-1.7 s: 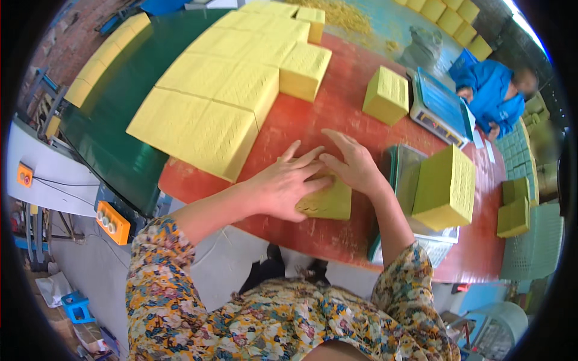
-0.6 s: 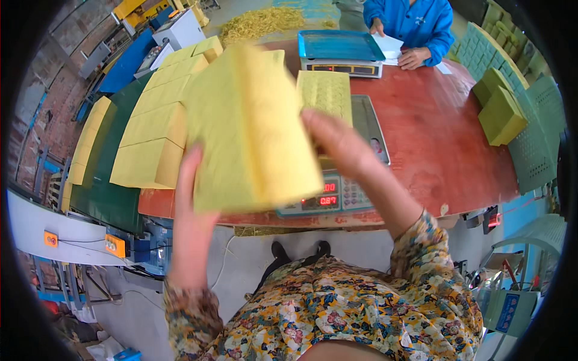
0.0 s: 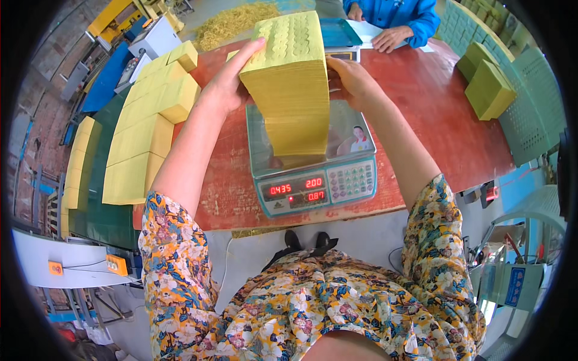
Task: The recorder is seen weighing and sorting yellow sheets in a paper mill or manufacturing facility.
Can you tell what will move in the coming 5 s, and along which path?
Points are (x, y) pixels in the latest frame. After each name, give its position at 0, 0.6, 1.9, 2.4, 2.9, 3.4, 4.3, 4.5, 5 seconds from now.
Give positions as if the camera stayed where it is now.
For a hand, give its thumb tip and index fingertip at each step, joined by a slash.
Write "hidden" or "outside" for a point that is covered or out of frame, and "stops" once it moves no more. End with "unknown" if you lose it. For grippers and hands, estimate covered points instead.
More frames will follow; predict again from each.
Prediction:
yellow paper stack: (287, 72) (303, 71) stops
thin bunch of yellow sheets: hidden hidden hidden hidden hidden (245, 62) (218, 158) (209, 148) (288, 29)
left hand: (262, 41)/(274, 50) (276, 43)/(286, 58) (190, 166)/(206, 154) (207, 143)/(226, 132) (217, 129)/(227, 124) (244, 78)/(242, 72) (214, 197)/(212, 184) (176, 167)/(193, 166) (248, 31)/(248, 41)
right hand: (324, 59)/(315, 69) (336, 65)/(328, 76) (400, 125)/(379, 117) (397, 130)/(372, 123) (293, 185)/(275, 195) (241, 180)/(235, 181) (225, 166)/(226, 156) (219, 166)/(216, 143) (319, 19)/(319, 11)

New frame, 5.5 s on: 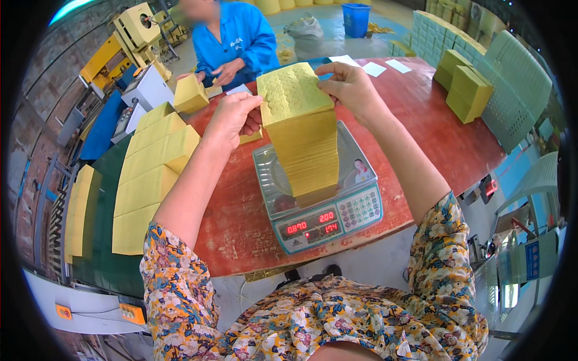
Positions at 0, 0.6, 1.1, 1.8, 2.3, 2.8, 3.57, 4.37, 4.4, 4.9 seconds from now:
yellow paper stack: (300, 125) (300, 125) (300, 125) (300, 125) (301, 149) (347, 147) (442, 90) (464, 90) stops
yellow paper stack: (310, 171) (310, 171) (310, 171) (310, 171) (310, 209) (363, 184) (446, 121) (454, 111) stops
left hand: (260, 97)/(259, 109) (245, 105)/(249, 121) (185, 204)/(193, 210) (211, 114)/(229, 125) (281, 129)/(295, 136) (311, 126)/(324, 132) (443, 83)/(438, 96) (459, 106)/(442, 104) (452, 112)/(433, 111) (211, 241)/(210, 238)
right hand: (317, 86)/(315, 75) (333, 86)/(330, 77) (358, 116)/(351, 107) (331, 107)/(320, 111) (351, 161)/(346, 151) (376, 206)/(355, 205) (459, 123)/(451, 124) (463, 136)/(458, 137) (462, 137)/(456, 138) (315, 222)/(307, 229)

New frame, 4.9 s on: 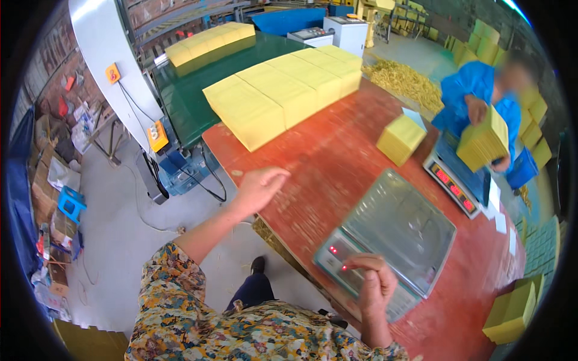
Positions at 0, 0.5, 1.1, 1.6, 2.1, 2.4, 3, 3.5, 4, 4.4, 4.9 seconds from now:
yellow paper stack: (256, 122) (266, 129) (250, 210) (395, 199) (412, 210) stops
yellow paper stack: (294, 97) (294, 97) (294, 97) (294, 97) (294, 97) (290, 93) (283, 170) (259, 199) (264, 215) (443, 164) (439, 177)
left hand: (285, 178)/(286, 175) (268, 121)/(267, 109) (245, 209)/(250, 184) (372, 193)/(389, 194) (352, 210)/(368, 235) (304, 114)/(298, 98) (265, 186)/(294, 169) (230, 200)/(244, 196) (229, 208)/(246, 200) (433, 120)/(434, 129) (442, 140)/(439, 152)
right hand: (370, 270)/(357, 265) (270, 135)/(279, 127) (253, 240)/(257, 225) (374, 238)/(419, 212) (400, 233)/(426, 207) (387, 225)/(413, 194) (300, 156)/(311, 142) (272, 209)/(290, 196) (302, 234)/(317, 220) (468, 194)/(454, 188) (460, 202)/(449, 198)

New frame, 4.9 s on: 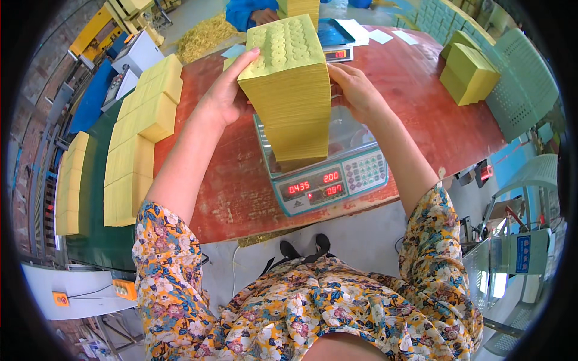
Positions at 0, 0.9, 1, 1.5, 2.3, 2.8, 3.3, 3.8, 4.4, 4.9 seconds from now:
thin bunch of yellow sheets: hidden hidden hidden hidden hidden hidden (241, 67) (238, 64) (233, 205) (232, 163)
left hand: (257, 49)/(268, 57) (255, 90)/(272, 85) (258, 87)/(275, 81) (191, 188)/(212, 172) (218, 200)/(238, 189) (228, 123)/(230, 121) (243, 83)/(241, 79) (239, 76)/(238, 74) (237, 229)/(230, 220) (201, 185)/(203, 180)
right hand: (325, 65)/(315, 72) (331, 67)/(316, 65) (326, 61)/(306, 61) (407, 136)/(382, 125) (410, 156)/(384, 148) (294, 218)/(273, 221) (256, 207)/(246, 203) (243, 206)/(236, 201) (252, 205)/(247, 196) (272, 174)/(256, 152)

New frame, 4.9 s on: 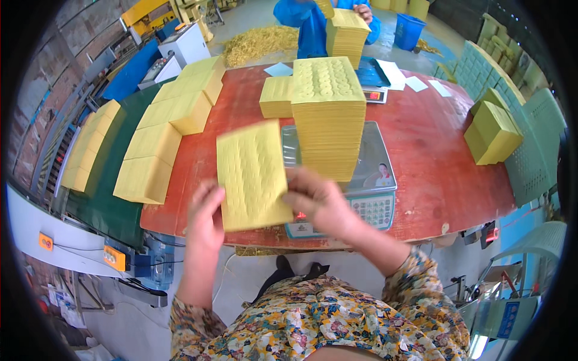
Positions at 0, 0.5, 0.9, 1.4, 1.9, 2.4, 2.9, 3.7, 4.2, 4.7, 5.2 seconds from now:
thin bunch of yellow sheets: (254, 176) (326, 73) (325, 79) (325, 78) hidden hidden hidden hidden hidden hidden hidden
left hand: (221, 187)/(223, 184) (295, 69)/(289, 75) (295, 78)/(288, 84) (291, 75)/(288, 83) (225, 192)/(228, 195) (242, 191)/(246, 195) (248, 129)/(257, 133) (266, 124)/(266, 128) (255, 127)/(254, 127) (256, 134)/(255, 134) (276, 104)/(275, 101)
right hand: (286, 194)/(277, 171) (356, 77)/(354, 64) (357, 86)/(353, 70) (358, 89)/(358, 76) (427, 204)/(423, 190) (421, 201)/(414, 189) (398, 171)/(392, 164) (373, 205)/(367, 204) (364, 195)/(359, 198) (356, 194)/(350, 196) (350, 201)/(344, 204)

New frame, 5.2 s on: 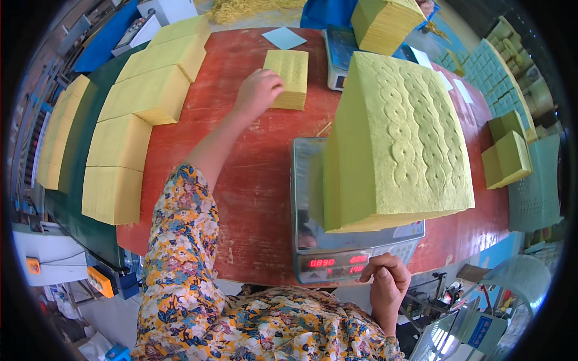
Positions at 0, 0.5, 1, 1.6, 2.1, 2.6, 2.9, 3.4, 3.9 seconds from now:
thin bunch of yellow sheets: (287, 69) (289, 68) (280, 199) (280, 309) (285, 320) (444, 82) (414, 96) (409, 108) (423, 122)
left hand: (281, 89)/(279, 85) (281, 85)/(280, 83) (256, 220)/(258, 215) (284, 326)/(282, 324) (233, 317)/(236, 300) (375, 10)/(345, 33) (365, 52)/(343, 64) (361, 64)/(344, 80) (249, 112)/(249, 102)
right hand: (382, 269)/(371, 264) (380, 273)/(373, 266) (324, 254)/(293, 242) (292, 308)/(279, 304) (319, 323)/(318, 319) (486, 122)/(475, 101) (455, 126)/(445, 99) (447, 138)/(448, 102) (483, 170)/(476, 152)

